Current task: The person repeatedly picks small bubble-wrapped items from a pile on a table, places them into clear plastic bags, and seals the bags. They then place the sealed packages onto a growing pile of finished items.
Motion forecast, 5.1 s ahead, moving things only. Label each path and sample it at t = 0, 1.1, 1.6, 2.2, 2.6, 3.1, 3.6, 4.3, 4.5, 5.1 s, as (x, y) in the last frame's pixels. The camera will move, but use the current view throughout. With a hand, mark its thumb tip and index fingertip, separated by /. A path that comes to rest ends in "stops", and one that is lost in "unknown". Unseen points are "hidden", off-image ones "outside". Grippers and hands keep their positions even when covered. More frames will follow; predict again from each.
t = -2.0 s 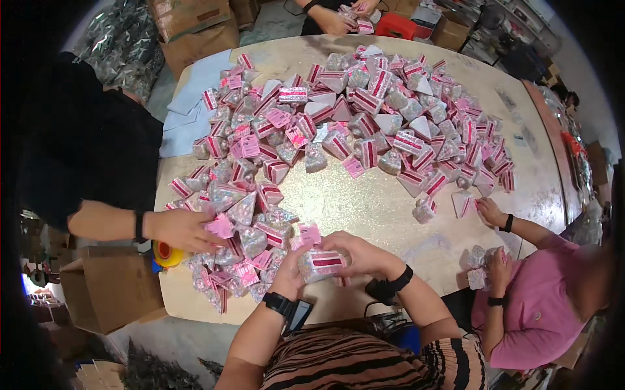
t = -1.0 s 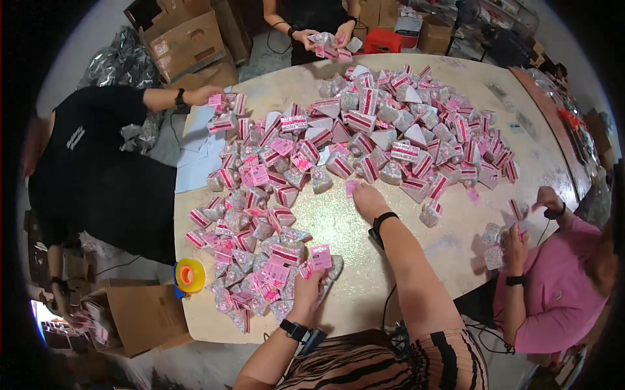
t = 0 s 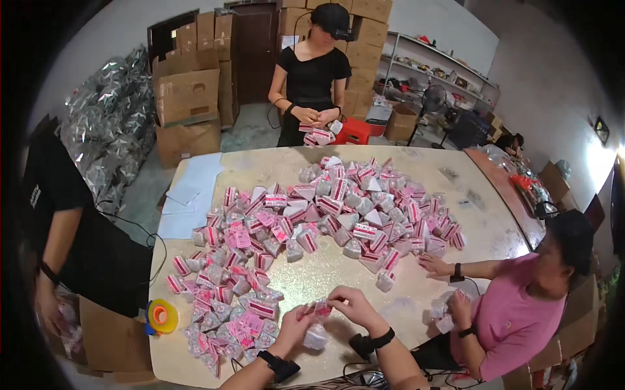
bunch of bagged cake-slice ornaments with pink tags: (315, 324) (311, 317) (309, 315) (300, 304) (310, 308) (311, 311) (303, 306) (303, 296) (309, 315) (308, 325)
bagged cake-slice ornament: (308, 240) (308, 240) (303, 243) (319, 305) hidden hidden hidden hidden hidden hidden
bagged cake-slice ornament: (353, 249) (353, 249) (353, 249) (353, 249) (343, 252) (328, 297) (335, 306) (327, 323) (313, 331) hidden
left hand: (313, 314)/(315, 312) (303, 300)/(305, 300) (290, 291)/(300, 297) (300, 295)/(299, 290) (302, 301)/(303, 300) (306, 300)/(306, 299) (309, 304)/(304, 303) (295, 281)/(306, 290) (301, 293)/(308, 294) (300, 300)/(306, 306)
right hand: (329, 303)/(328, 300) (300, 256)/(315, 235) (300, 255)/(306, 241) (327, 308)/(309, 292) (344, 254)/(349, 246) (325, 288)/(325, 280) (334, 299)/(332, 293) (321, 304)/(322, 301) (310, 293)/(312, 289) (346, 268)/(346, 264)

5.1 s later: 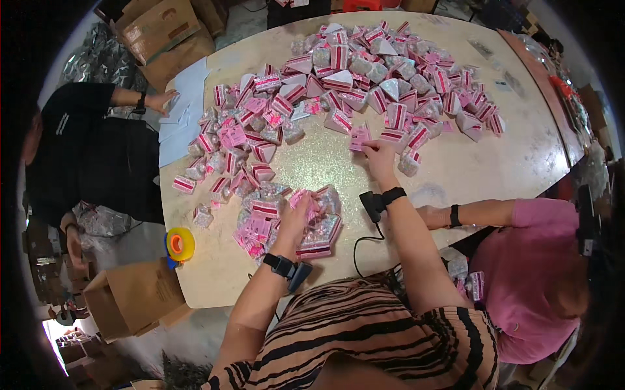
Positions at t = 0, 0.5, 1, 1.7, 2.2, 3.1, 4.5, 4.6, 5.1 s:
bunch of bagged cake-slice ornaments with pink tags: (318, 222) (319, 239) (322, 259) (316, 257) (307, 253) (315, 267) (321, 295) (318, 296) (329, 281)
bagged cake-slice ornament: (371, 129) (350, 257) hidden hidden hidden hidden hidden hidden hidden
left hand: (306, 193)/(315, 198) (304, 204)/(324, 200) (332, 220)/(336, 212) (330, 227)/(333, 218) (330, 226)/(334, 209) (340, 247)/(343, 232) (332, 254)/(338, 245) (328, 257)/(333, 250) (336, 241)/(340, 237)
right hand: (363, 147)/(362, 143) (337, 214)/(336, 193) (325, 246)/(311, 212) (322, 243)/(313, 214) (311, 247)/(316, 214) (334, 257)/(336, 251) (322, 279)/(314, 254) (319, 276)/(309, 254) (333, 262)/(325, 240)

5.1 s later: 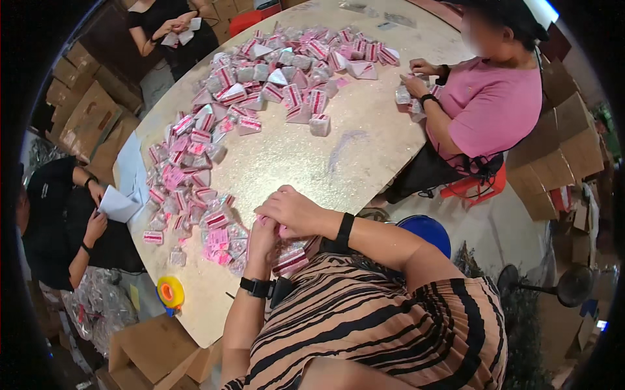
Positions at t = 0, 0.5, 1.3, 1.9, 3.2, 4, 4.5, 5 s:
bunch of bagged cake-slice ornaments with pink tags: (289, 250) (287, 234) (291, 241) (291, 238) (293, 226) (291, 228) (291, 229) (287, 218)
left hand: (277, 211)/(281, 208) (270, 212)/(278, 214) (271, 217)/(279, 218) (271, 213)/(279, 215) (277, 190)/(282, 191) (286, 194)/(292, 191) (287, 194)/(291, 188) (273, 190)/(281, 185)
right hand: (283, 230)/(262, 211) (344, 187)/(343, 186) (337, 176)/(337, 175) (335, 160)/(336, 162) (276, 188)/(275, 181) (283, 194)/(281, 188) (279, 184)/(278, 184) (276, 170)/(277, 169)

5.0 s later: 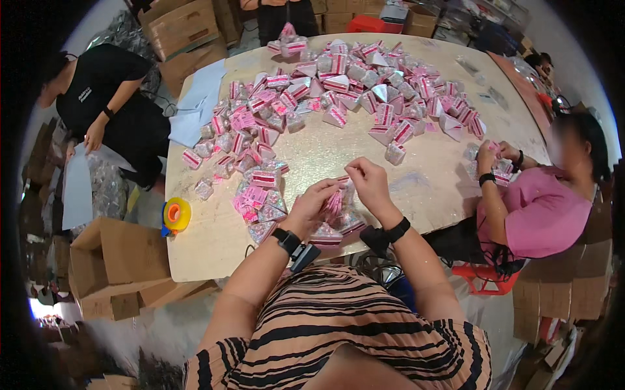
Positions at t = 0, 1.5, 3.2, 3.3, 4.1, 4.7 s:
bunch of bagged cake-slice ornaments with pink tags: (334, 214) (309, 205) (307, 204) (307, 204) (313, 205) (314, 206)
left hand: (336, 184)/(344, 184) (313, 181)/(314, 183) (334, 182)/(332, 187) (334, 183)/(332, 187) (321, 180)/(328, 180) (318, 185)/(323, 188)
right hand: (350, 169)/(350, 169) (341, 183)/(341, 182) (337, 176)/(337, 180) (337, 176)/(337, 179) (334, 175)/(330, 179) (327, 182)/(318, 178)

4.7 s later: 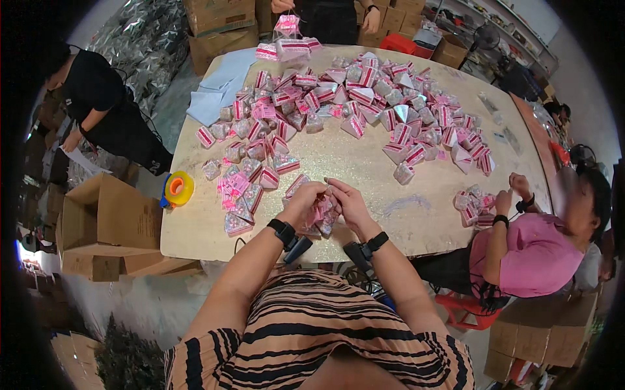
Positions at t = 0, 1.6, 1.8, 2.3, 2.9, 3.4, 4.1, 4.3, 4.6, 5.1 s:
bunch of bagged cake-slice ornaments with pink tags: (315, 209) (319, 146) (319, 146) (319, 146) (319, 146) (319, 146) (319, 146) hidden hidden hidden
bagged cake-slice ornament: (403, 173) (405, 174) (384, 168) (324, 185) (330, 172) (438, 174) hidden hidden hidden hidden
bagged cake-slice ornament: (394, 153) (394, 153) (394, 153) (394, 153) (394, 153) (394, 153) (358, 157) (323, 205) (326, 227) (311, 235)
left hand: (324, 188)/(328, 192) (276, 155)/(274, 150) (308, 178)/(307, 175) (305, 166)/(318, 170) (299, 176)/(305, 176) (316, 212)/(320, 200) (304, 191)/(299, 177) (301, 180)/(314, 185) (301, 196)/(309, 196) (309, 206)/(324, 219)
right hand: (334, 187)/(325, 182) (396, 175)/(406, 166) (379, 172)/(387, 162) (330, 199)/(323, 177) (338, 183)/(340, 163) (427, 170)/(439, 178) (363, 169)/(367, 155) (343, 208)/(336, 190) (343, 229)/(329, 218) (339, 135)/(346, 117)

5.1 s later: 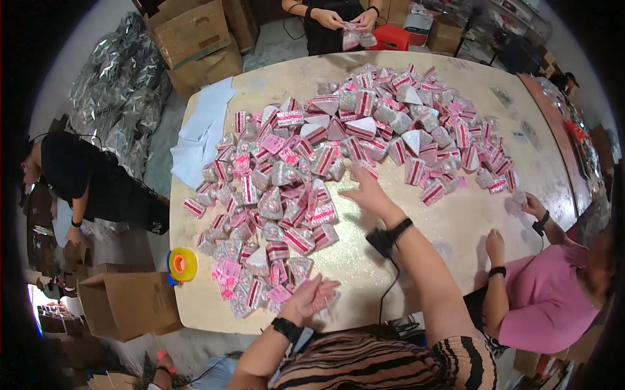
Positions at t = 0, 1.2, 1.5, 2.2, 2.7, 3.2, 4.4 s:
bagged cake-slice ornament: (325, 304) (330, 293) (326, 295) (325, 291) (333, 285) (329, 251) (333, 284)
bagged cake-slice ornament: hidden hidden hidden hidden (363, 139) (354, 253) hidden
bagged cake-slice ornament: hidden hidden hidden hidden hidden (355, 189) (350, 257)
left hand: (320, 274)/(337, 283) (325, 286)/(328, 285) (326, 285)/(335, 281) (320, 284)/(329, 282) (332, 275)/(342, 280) (318, 229)/(340, 233) (321, 253)/(338, 262)
right hand: (341, 194)/(347, 167) (270, 169)/(271, 160) (337, 134)/(336, 119) (305, 135)/(297, 116) (364, 143)/(364, 128) (361, 266)/(345, 232) (359, 273)/(357, 246)

